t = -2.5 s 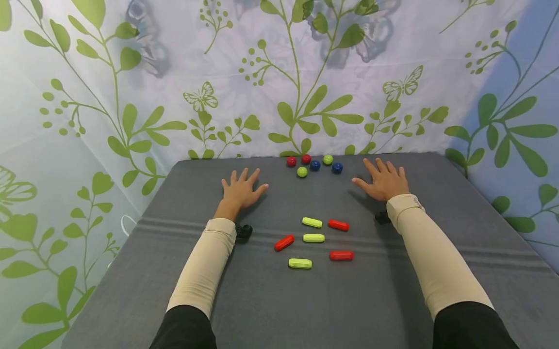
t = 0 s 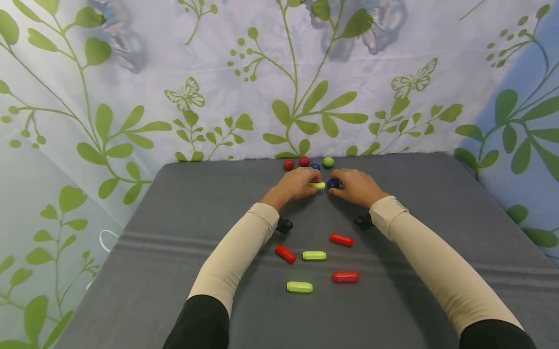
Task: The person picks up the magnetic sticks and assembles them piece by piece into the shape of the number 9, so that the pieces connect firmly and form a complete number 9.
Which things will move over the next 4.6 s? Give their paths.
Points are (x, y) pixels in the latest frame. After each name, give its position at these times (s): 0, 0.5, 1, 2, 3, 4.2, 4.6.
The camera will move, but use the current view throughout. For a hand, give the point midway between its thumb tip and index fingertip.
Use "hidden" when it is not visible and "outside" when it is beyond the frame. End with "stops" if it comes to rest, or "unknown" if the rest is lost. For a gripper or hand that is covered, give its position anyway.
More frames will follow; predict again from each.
lime green magnetic ball: hidden hidden (301, 175) (299, 183) stops
left hand: (323, 188) (321, 187) (311, 178) (306, 185) (308, 188) (287, 258) (292, 253)
right hand: (334, 186) (332, 188) (331, 190) (321, 190) (321, 190) (305, 188) (305, 189)

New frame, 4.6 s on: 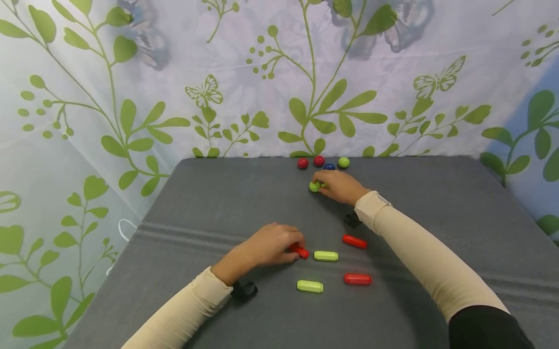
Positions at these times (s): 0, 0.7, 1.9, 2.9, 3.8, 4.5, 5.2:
red magnetic stick: (299, 250) (305, 199) (314, 193) (317, 202) stops
left hand: (304, 253) (309, 202) (319, 198) (322, 203) stops
right hand: (320, 189) (321, 189) (321, 189) (320, 189) (321, 187) (333, 171) (335, 176)

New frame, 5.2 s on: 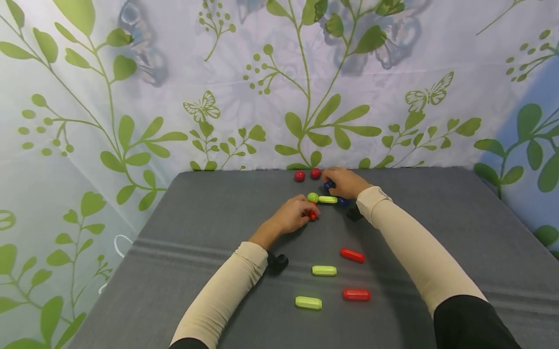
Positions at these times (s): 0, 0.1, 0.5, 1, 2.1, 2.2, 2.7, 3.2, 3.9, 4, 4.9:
blue magnetic ball: (329, 185) (330, 185) (327, 194) (318, 228) (315, 225) stops
red magnetic stick: (353, 255) (353, 255) (353, 255) (353, 255) (353, 255) (353, 255) (355, 252) (356, 253) (340, 229) (337, 228) (330, 226)
left hand: (318, 217) (318, 217) (319, 218) (319, 218) (317, 215) (318, 214) (320, 218) (322, 228) stops
right hand: (332, 187) (332, 187) (330, 197) (322, 233) (319, 229) (326, 230) (358, 259) (362, 262) (345, 235) (342, 234) (336, 231)

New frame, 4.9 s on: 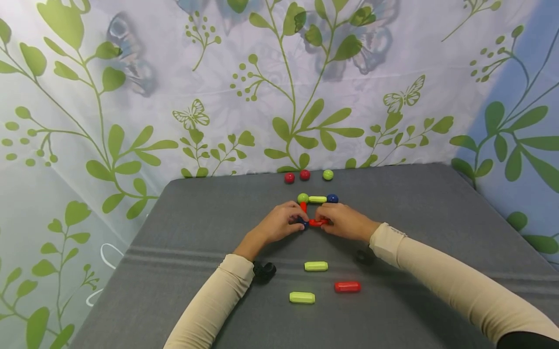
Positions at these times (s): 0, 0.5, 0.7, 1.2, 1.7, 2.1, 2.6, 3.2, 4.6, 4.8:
lime green magnetic stick: (316, 266) (316, 266) (316, 266) (316, 266) (321, 263) (323, 263) (340, 219) (337, 208) (331, 211) (330, 211)
left hand: (310, 226) (309, 226) (309, 226) (311, 225) (312, 227) (311, 227) (315, 207) (332, 199) stops
right hand: (324, 228) (323, 228) (324, 227) (322, 259) (322, 269) (326, 270) (343, 224) (342, 211) (332, 214) (331, 215)

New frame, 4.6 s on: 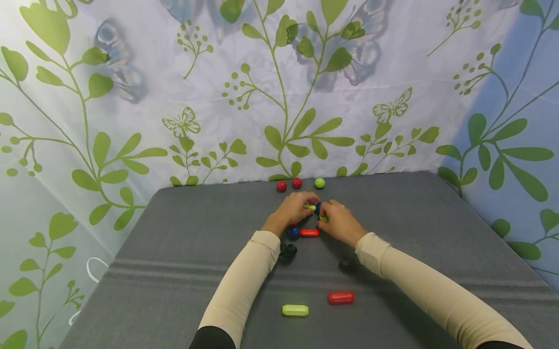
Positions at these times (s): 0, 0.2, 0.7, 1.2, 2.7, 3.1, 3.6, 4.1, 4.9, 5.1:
lime green magnetic ball: (320, 183) (320, 183) (320, 183) (320, 183) (325, 188) (331, 199) (329, 232) stops
left hand: (321, 207) (321, 208) (319, 206) (322, 227) (314, 236) (315, 235) (318, 235) stops
right hand: (324, 222) (323, 222) (324, 215) (332, 184) (326, 191) (333, 203) (332, 238) (328, 239) (330, 215) (327, 220)

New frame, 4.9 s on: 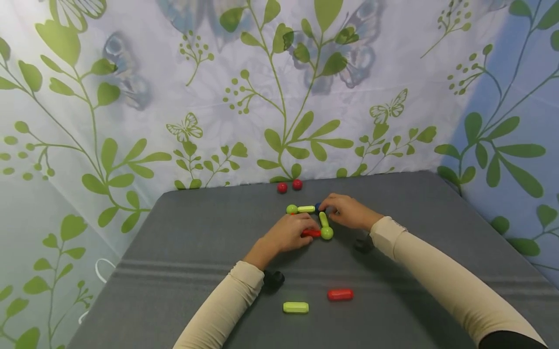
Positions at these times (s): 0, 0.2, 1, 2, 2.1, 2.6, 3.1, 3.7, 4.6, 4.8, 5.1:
red magnetic stick: (340, 295) (340, 295) (340, 295) (340, 295) (340, 295) (340, 295) (338, 295) (338, 295) (332, 240) (330, 241) (325, 242)
right hand: (329, 214) (326, 219) (325, 221) (328, 219) (331, 220) (337, 272) (343, 300) (344, 301) (337, 245) (333, 247) (326, 250)

